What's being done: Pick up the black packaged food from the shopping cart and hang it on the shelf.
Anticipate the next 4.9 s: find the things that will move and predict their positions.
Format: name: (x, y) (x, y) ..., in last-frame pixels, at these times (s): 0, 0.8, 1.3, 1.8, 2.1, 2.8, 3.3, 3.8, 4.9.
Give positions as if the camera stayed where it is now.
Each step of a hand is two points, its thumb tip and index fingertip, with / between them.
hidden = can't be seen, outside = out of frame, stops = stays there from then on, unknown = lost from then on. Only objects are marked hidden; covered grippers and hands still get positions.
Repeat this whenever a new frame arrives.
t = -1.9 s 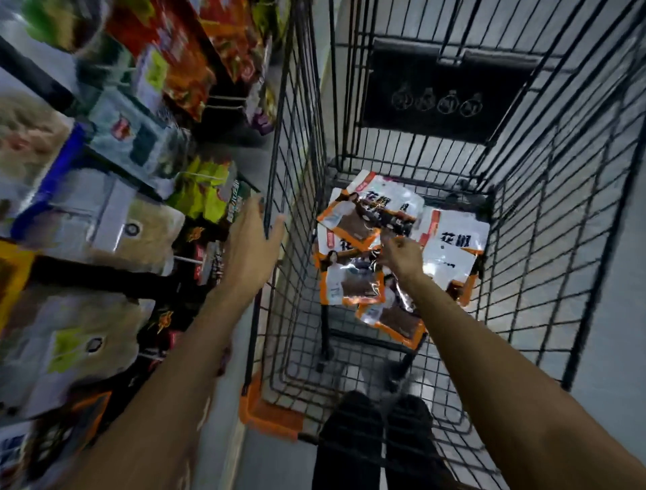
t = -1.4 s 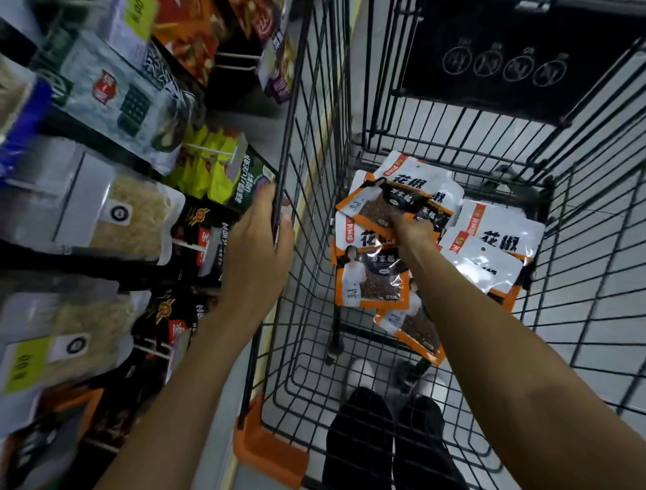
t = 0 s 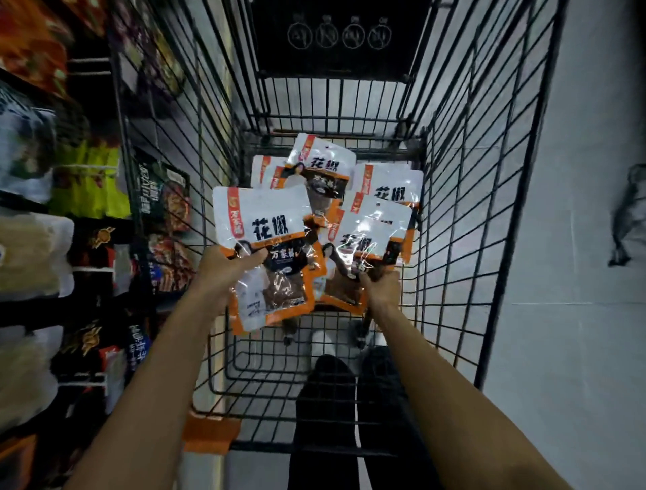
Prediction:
black, white and orange peppercorn packet: (266, 257) (258, 257) (161, 286) hidden hidden hidden hidden hidden hidden
black, white and orange peppercorn packet: (354, 263) (346, 262) (365, 221) hidden hidden hidden hidden hidden hidden
left hand: (267, 251)/(256, 242) (260, 254)/(247, 243) (155, 279)/(126, 263) unknown
right hand: (359, 270)/(372, 270) (343, 265)/(344, 265) (349, 245)/(355, 238) unknown

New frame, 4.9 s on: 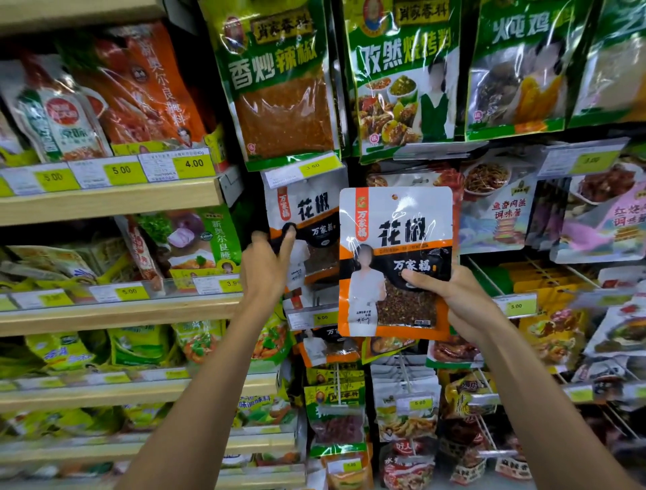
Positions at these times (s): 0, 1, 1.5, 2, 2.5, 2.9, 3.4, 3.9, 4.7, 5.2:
black, white and orange peppercorn packet: (396, 263) (310, 237) (312, 225) (313, 217) stops
left hand: (292, 231)/(276, 247) (202, 189)/(191, 174) (202, 190)/(194, 175) (219, 219)/(217, 199) outside outside outside outside outside outside
right hand: (404, 273)/(398, 258) (311, 245)/(327, 232) (316, 237)/(327, 231) (376, 285)/(387, 267) outside outside outside outside outside outside

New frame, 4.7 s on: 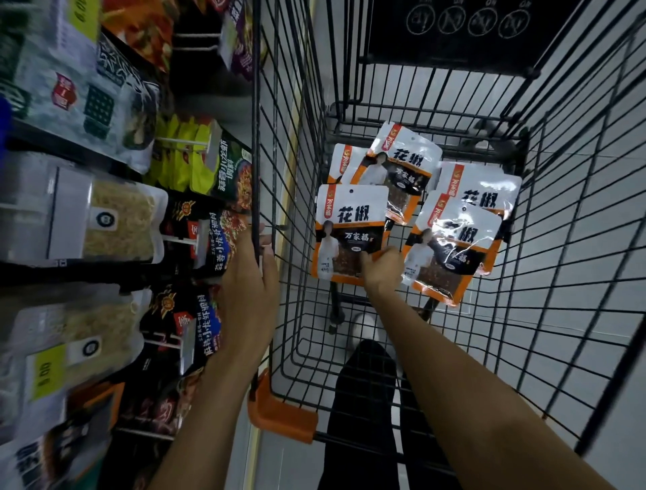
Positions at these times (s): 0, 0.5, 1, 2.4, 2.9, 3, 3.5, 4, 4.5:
black, white and orange peppercorn packet: (350, 233) (416, 228) (399, 258) (349, 252) (270, 409) outside hidden hidden hidden
black, white and orange peppercorn packet: (450, 248) (450, 248) (450, 248) (446, 243) (518, 258) (530, 325) hidden hidden hidden
left hand: (268, 244)/(264, 230) (281, 224)/(267, 196) (391, 257)/(384, 247) (348, 247)/(332, 245) (280, 433)/(232, 408) outside unknown
right hand: (363, 251)/(377, 253) (439, 252)/(434, 244) (443, 269)/(437, 266) (442, 248)/(444, 245) (500, 304)/(500, 265) (521, 414)/(506, 331) unknown

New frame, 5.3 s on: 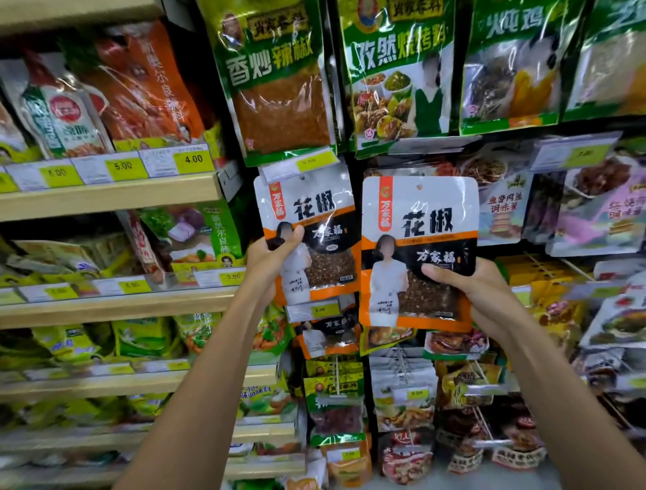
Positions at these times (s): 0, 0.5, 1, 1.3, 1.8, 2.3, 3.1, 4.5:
black, white and orange peppercorn packet: (310, 232) (310, 222) (306, 216) (305, 214) (305, 214) (305, 214) (305, 214) hidden
black, white and orange peppercorn packet: (419, 254) (405, 260) (405, 260) (381, 256) (315, 235) (311, 230) (308, 214) hidden
left hand: (303, 229)/(296, 224) (305, 215)/(281, 220) (303, 217)/(286, 229) (255, 229)/(250, 218) (206, 185)/(196, 171) (203, 187)/(195, 168) (209, 201)/(206, 179) outside
right hand: (426, 271)/(424, 256) (414, 276)/(415, 258) (413, 277)/(417, 255) (385, 273)/(385, 255) (319, 242)/(323, 233) (314, 236)/(318, 231) (338, 243)/(354, 230) outside

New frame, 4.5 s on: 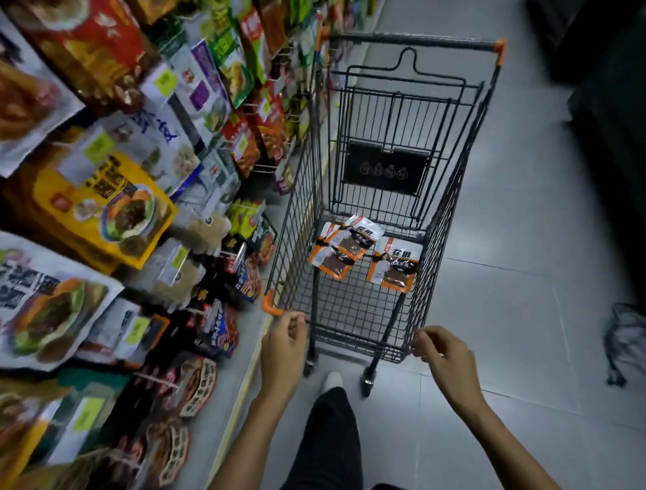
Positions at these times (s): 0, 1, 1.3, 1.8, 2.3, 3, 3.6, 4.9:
black, white and orange peppercorn packet: (334, 254) (332, 244) (331, 245) (341, 247) (352, 235) (339, 241) (332, 243) (87, 304)
black, white and orange peppercorn packet: (395, 264) (395, 264) (395, 264) (395, 264) (395, 264) (395, 262) (383, 262) (253, 209)
left hand: (300, 318)/(306, 316) (294, 210)/(289, 203) (293, 209)/(289, 201) (293, 209)/(289, 203) (350, 234)/(347, 234) (337, 243)/(335, 241) (331, 244)/(327, 245) (81, 345)/(54, 332)
right hand: (418, 334)/(411, 337) (338, 261)/(339, 268) (337, 256)/(339, 262) (344, 261)/(344, 262) (360, 258)/(358, 259) (397, 265)/(418, 267) (375, 260)/(382, 263) (269, 234)/(262, 221)

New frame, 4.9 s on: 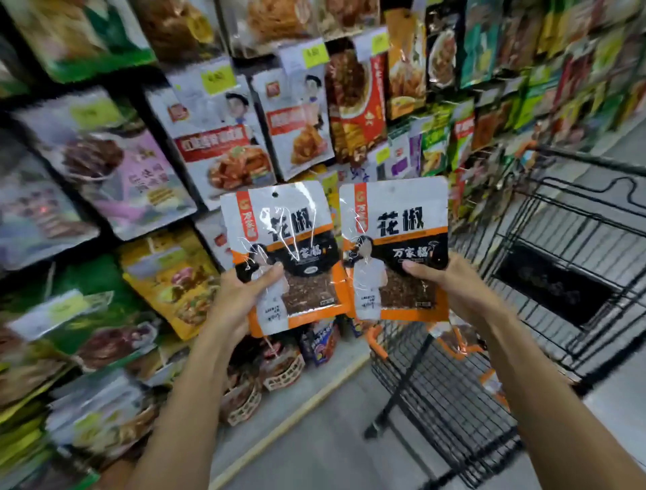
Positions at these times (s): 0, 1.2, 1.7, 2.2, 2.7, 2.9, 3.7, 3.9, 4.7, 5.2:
black, white and orange peppercorn packet: (286, 257) outside outside outside outside outside outside outside outside hidden
black, white and orange peppercorn packet: (397, 250) outside outside outside outside outside outside outside outside outside
left hand: (284, 269)/(275, 258) outside outside outside outside outside outside outside outside outside
right hand: (400, 267)/(400, 258) outside outside outside outside outside outside outside outside outside

